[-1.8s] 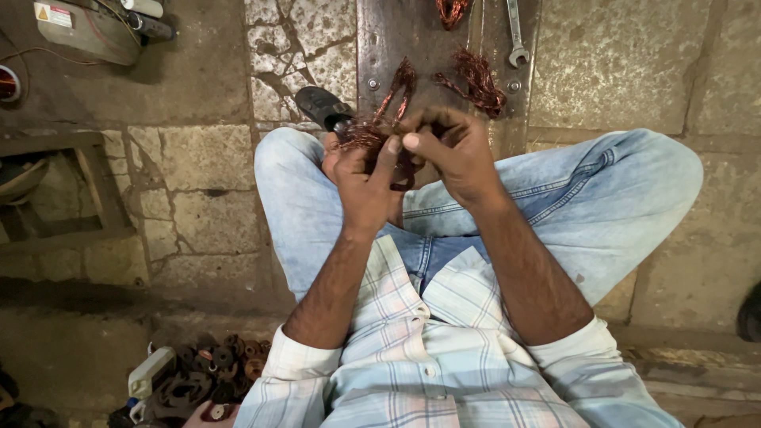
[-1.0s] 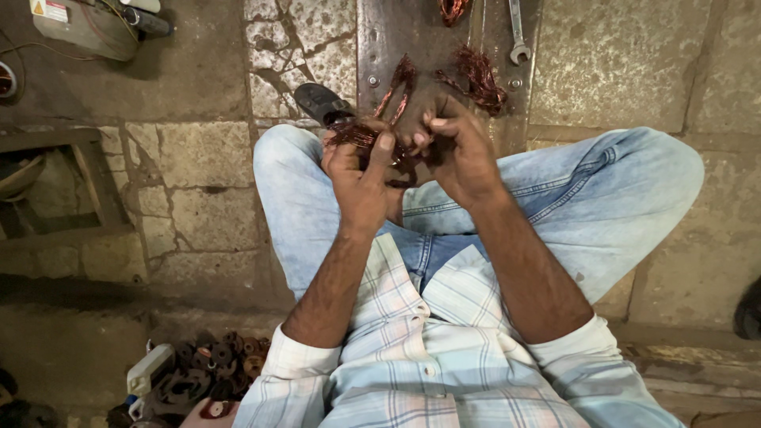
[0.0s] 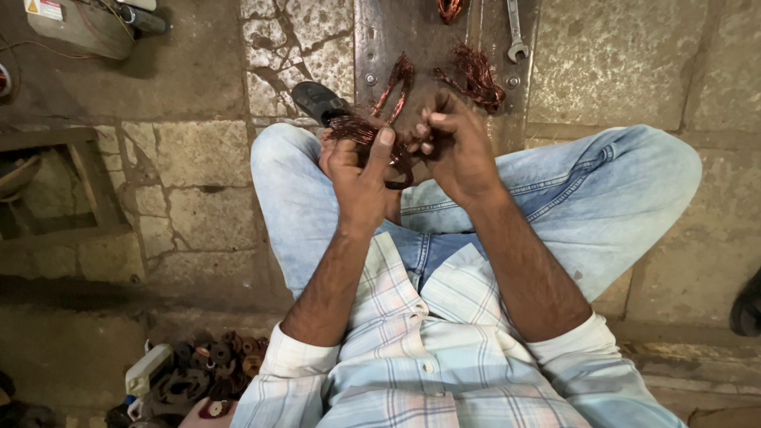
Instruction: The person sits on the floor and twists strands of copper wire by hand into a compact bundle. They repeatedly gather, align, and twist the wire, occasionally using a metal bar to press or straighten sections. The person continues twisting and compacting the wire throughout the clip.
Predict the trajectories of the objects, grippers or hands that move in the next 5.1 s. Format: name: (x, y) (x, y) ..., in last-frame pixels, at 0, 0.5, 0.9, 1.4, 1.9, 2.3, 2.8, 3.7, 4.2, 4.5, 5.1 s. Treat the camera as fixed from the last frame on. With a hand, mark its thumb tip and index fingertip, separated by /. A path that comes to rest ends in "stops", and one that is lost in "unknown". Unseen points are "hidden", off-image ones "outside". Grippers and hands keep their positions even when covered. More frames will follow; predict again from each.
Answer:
right hand: (433, 115)/(430, 114) (417, 130)/(418, 115) (404, 139)/(411, 128) (431, 126)/(431, 115) (417, 127)/(418, 121) (424, 117)/(425, 115) (429, 122)/(424, 117) (440, 114)/(433, 100) (421, 124)/(417, 111) (418, 128)/(419, 121) (428, 115)/(430, 114)

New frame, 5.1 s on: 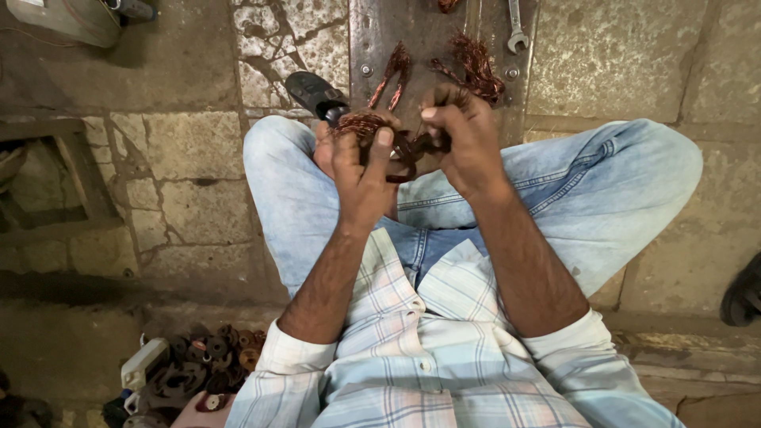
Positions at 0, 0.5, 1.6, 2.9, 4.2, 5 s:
left hand: (386, 133)/(386, 122) (385, 134)/(386, 123) (385, 128)/(386, 123) (380, 131)/(382, 119) (396, 135)/(387, 122) (408, 138)/(397, 129)
right hand: (425, 108)/(427, 108) (420, 116)/(419, 107) (445, 108)/(437, 102) (422, 121)/(421, 116) (414, 115)/(418, 107) (410, 118)/(413, 103)

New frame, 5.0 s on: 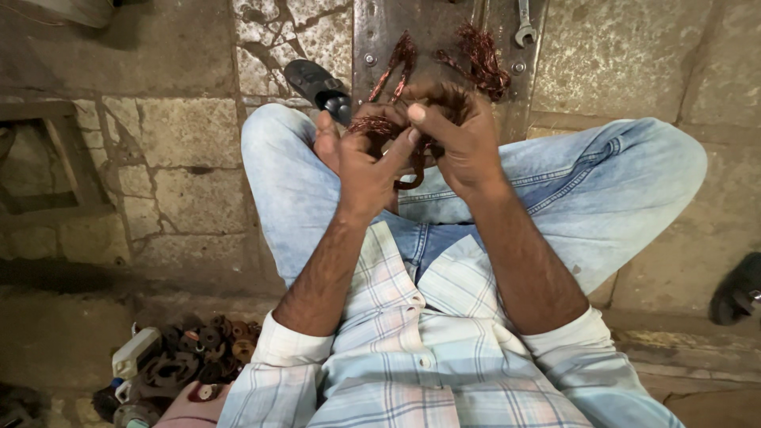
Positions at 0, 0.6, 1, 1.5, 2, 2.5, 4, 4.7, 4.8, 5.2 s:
left hand: (414, 132)/(402, 123) (394, 123)/(389, 111) (400, 125)/(402, 115) (391, 128)/(393, 117) (397, 128)/(399, 123) (390, 130)/(391, 114) (399, 129)/(406, 118) (412, 133)/(402, 104) (413, 134)/(399, 95) (409, 133)/(401, 106)
right hand: (417, 112)/(420, 96) (433, 102)/(429, 99) (413, 115)/(415, 104) (425, 113)/(425, 109) (415, 116)/(414, 93) (422, 108)/(420, 101) (418, 115)/(410, 108) (455, 84)/(440, 99) (431, 110)/(428, 99) (429, 110)/(432, 104)

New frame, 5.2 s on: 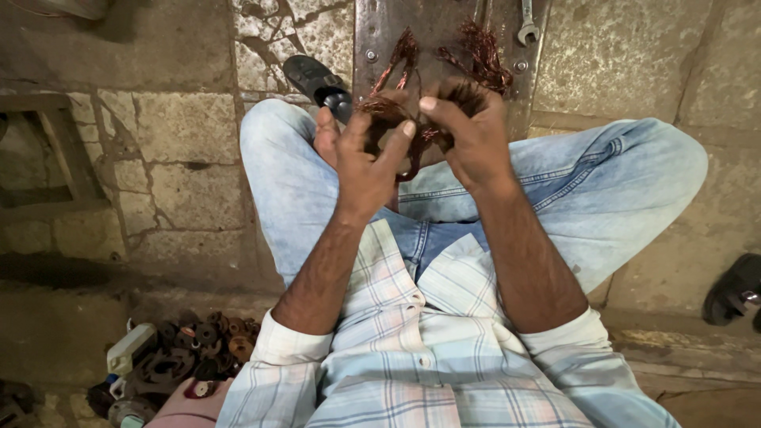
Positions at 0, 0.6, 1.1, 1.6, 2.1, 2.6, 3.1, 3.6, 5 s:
copper wire bundle: (400, 117) (393, 118) (387, 118) (392, 124) (392, 127) (397, 134) (400, 136) (400, 137) (388, 130)
left hand: (409, 130)/(401, 102) (400, 126)/(394, 111) (390, 120)/(382, 108) (406, 129)/(391, 114) (401, 126)/(388, 122) (388, 118)/(376, 124) (392, 121)/(382, 124) (392, 121)/(381, 122) (389, 113)/(377, 111)
right hand: (429, 107)/(432, 101) (416, 116)/(420, 104) (437, 123)/(433, 97) (409, 113)/(415, 114) (417, 116)/(422, 110) (425, 114)/(426, 103) (417, 113)/(424, 103) (423, 113)/(427, 100) (411, 121)/(413, 104)

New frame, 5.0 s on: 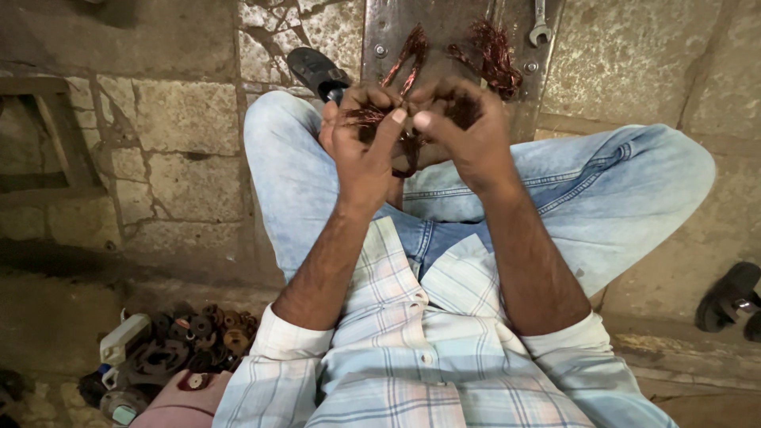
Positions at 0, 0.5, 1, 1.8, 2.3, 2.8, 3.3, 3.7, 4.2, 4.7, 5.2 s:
copper wire bundle: (397, 127) (405, 131) (405, 130) (407, 128) (409, 130) (408, 129) (408, 126) (416, 130) (416, 133) (410, 132) (410, 128)
left hand: (399, 111)/(388, 108) (404, 114)/(390, 105) (407, 117)/(395, 101) (386, 104)/(392, 98) (401, 111)/(406, 101) (398, 106)/(399, 100) (389, 108)/(392, 101) (409, 123)/(397, 106) (410, 122)/(411, 106) (400, 111)/(399, 101) (394, 113)/(391, 93)
right hand: (421, 120)/(423, 103) (430, 124)/(439, 110) (421, 112)/(428, 104) (446, 97)/(441, 88) (423, 110)/(423, 101) (422, 109)/(426, 111) (425, 119)/(434, 116) (439, 113)/(445, 107) (429, 123)/(438, 120) (439, 112)/(440, 98) (442, 99)/(445, 90)

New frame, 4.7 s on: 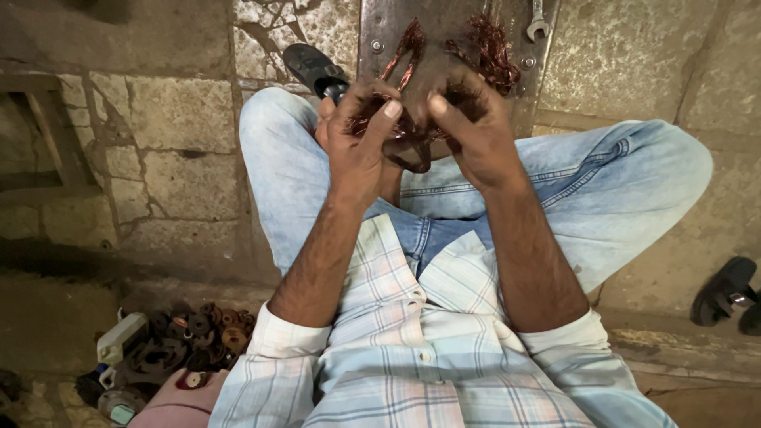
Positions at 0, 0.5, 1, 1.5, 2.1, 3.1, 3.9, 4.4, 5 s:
left hand: (395, 107)/(394, 97) (389, 109)/(386, 88) (390, 107)/(393, 96) (407, 125)/(398, 112) (399, 111)/(391, 106) (400, 114)/(394, 107) (403, 117)/(392, 107) (406, 123)/(400, 101) (391, 105)/(393, 105)
right hand: (434, 108)/(435, 93) (437, 95)/(440, 85) (418, 117)/(424, 109) (427, 116)/(433, 108) (425, 117)/(426, 101) (414, 120)/(421, 121) (422, 118)/(421, 98) (426, 111)/(430, 99) (435, 104)/(435, 96)

